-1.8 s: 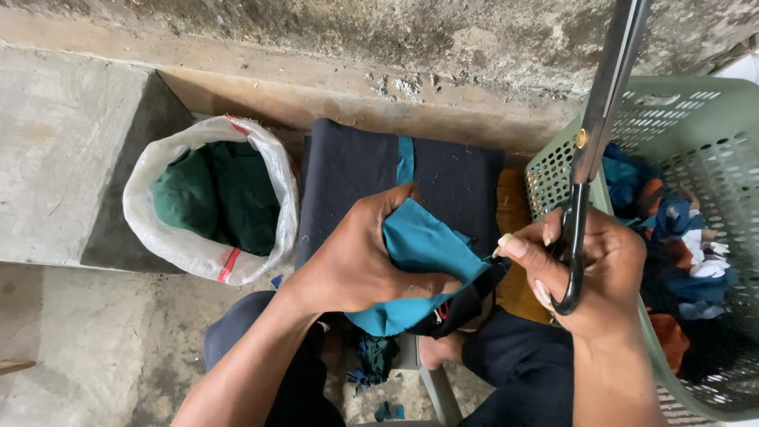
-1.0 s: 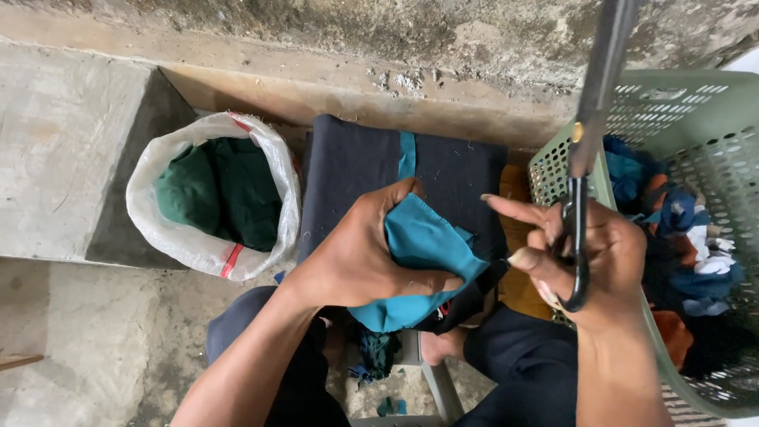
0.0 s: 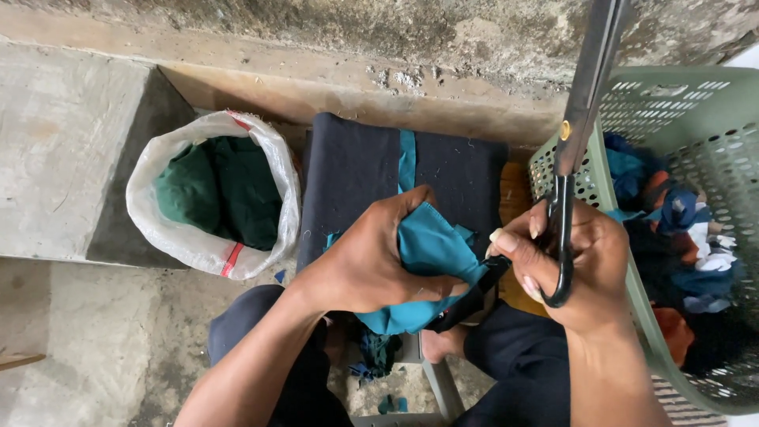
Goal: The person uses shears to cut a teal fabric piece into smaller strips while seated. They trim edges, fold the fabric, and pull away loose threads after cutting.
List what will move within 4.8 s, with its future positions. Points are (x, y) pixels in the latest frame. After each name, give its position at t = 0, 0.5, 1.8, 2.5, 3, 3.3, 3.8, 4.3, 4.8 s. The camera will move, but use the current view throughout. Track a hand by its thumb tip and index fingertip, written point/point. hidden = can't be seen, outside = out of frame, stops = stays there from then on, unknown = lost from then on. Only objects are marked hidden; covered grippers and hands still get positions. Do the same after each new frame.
large black-handled shears: (573, 133) (562, 131) (518, 145) (462, 214) (468, 232) stops
teal fabric piece: (427, 256) (425, 255) (408, 235) (392, 238) (420, 253) (423, 258) (429, 262) (430, 265) (432, 273)
left hand: (463, 290)/(430, 245) (461, 290)/(429, 238) (443, 255)/(408, 205) (430, 228)/(388, 200) (459, 284)/(429, 226) (456, 290)/(435, 225) (457, 296)/(437, 232) (454, 297)/(438, 232) (456, 309)/(444, 247)
right hand: (502, 239)/(531, 238) (505, 248)/(533, 247) (489, 201)/(500, 211) (448, 251)/(472, 252) (460, 257)/(455, 218) (457, 263)/(461, 261) (463, 267)/(479, 275) (482, 247)/(486, 255) (497, 219)/(485, 223)

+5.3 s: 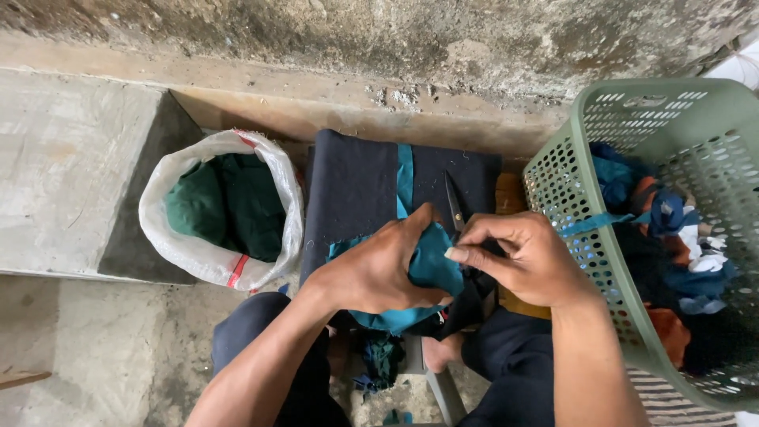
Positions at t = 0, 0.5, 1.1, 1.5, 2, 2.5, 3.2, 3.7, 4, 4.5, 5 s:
teal fabric piece: (432, 267) (438, 270) (432, 228) (432, 236) (427, 241) (424, 254) (421, 270) (426, 272) (419, 272) (424, 261) (417, 258)
left hand: (450, 299)/(448, 235) (451, 302)/(451, 228) (452, 227)/(434, 227) (457, 231)/(412, 210) (454, 235)/(419, 184) (447, 247)/(435, 187) (448, 230)/(455, 241) (454, 243)/(448, 260) (451, 251)/(424, 266) (450, 221)/(444, 231) (455, 264)/(431, 270)
right hand: (451, 252)/(455, 263) (477, 219)/(475, 234) (515, 198)/(501, 199) (500, 199)/(490, 207) (505, 197)/(499, 206) (465, 242)/(461, 240) (503, 203)/(493, 199) (513, 198)/(506, 197) (587, 176)/(588, 178) (462, 252)/(459, 248) (488, 224)/(484, 234)

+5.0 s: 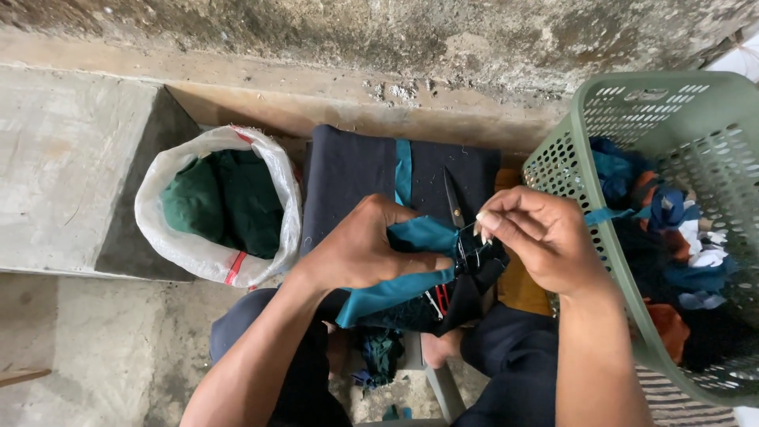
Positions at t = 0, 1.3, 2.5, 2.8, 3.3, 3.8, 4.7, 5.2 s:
teal fabric piece: (413, 255) (416, 250) (421, 256) (420, 259) (427, 264) (409, 243) (417, 242) (430, 249)
left hand: (452, 261)/(428, 267) (438, 212)/(422, 234) (441, 285)/(446, 235) (463, 253)/(404, 264) (456, 229)/(411, 266) (429, 202)/(380, 227) (458, 274)/(440, 226) (460, 280)/(445, 221)
right hand: (486, 220)/(482, 230) (469, 280)/(452, 205) (487, 227)/(487, 243) (506, 210)/(503, 211) (552, 186)/(549, 177) (511, 213)/(512, 194) (460, 256)/(458, 259) (475, 233)/(472, 244)

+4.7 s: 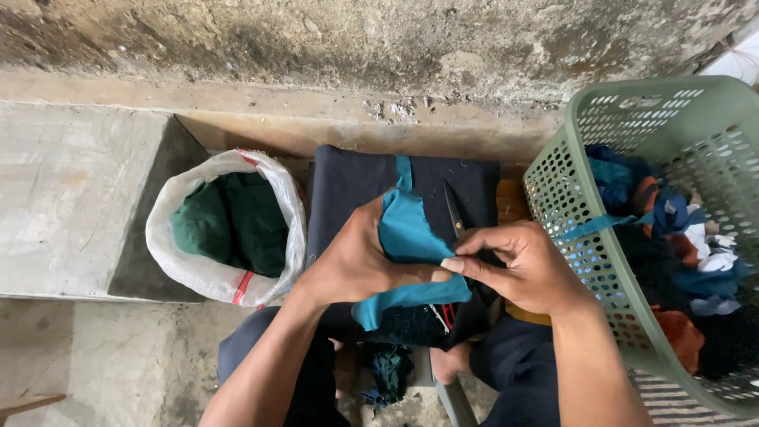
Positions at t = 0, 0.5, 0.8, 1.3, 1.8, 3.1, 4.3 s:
teal fabric piece: (410, 255) (422, 261) (421, 262) (420, 264) (431, 279) (408, 249) (441, 281)
left hand: (449, 284)/(430, 238) (452, 291)/(435, 234) (453, 298)/(438, 231) (448, 298)/(434, 241) (454, 311)/(446, 260) (434, 274)/(403, 222) (442, 328)/(446, 263)
right hand: (454, 267)/(453, 270) (468, 244)/(465, 255) (482, 225)/(476, 232) (492, 210)/(491, 213) (516, 207)/(513, 208) (453, 268)/(455, 274) (557, 188)/(557, 203)

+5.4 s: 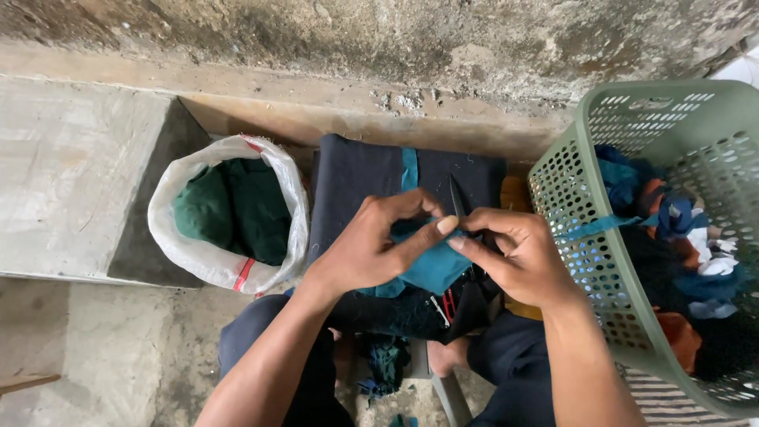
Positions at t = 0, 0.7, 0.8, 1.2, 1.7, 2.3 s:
teal fabric piece: (431, 263) (437, 250) (436, 252) (421, 238) (395, 227) (393, 215)
left hand: (452, 222)/(449, 228) (435, 190)/(443, 193) (440, 200)/(444, 200) (410, 169)/(417, 166) (342, 136)/(347, 134) (315, 127)/(320, 128)
right hand: (450, 244)/(449, 240) (476, 234)/(478, 233) (477, 233)/(480, 235) (458, 251)/(463, 258) (461, 267)/(473, 280) (480, 241)/(474, 250)

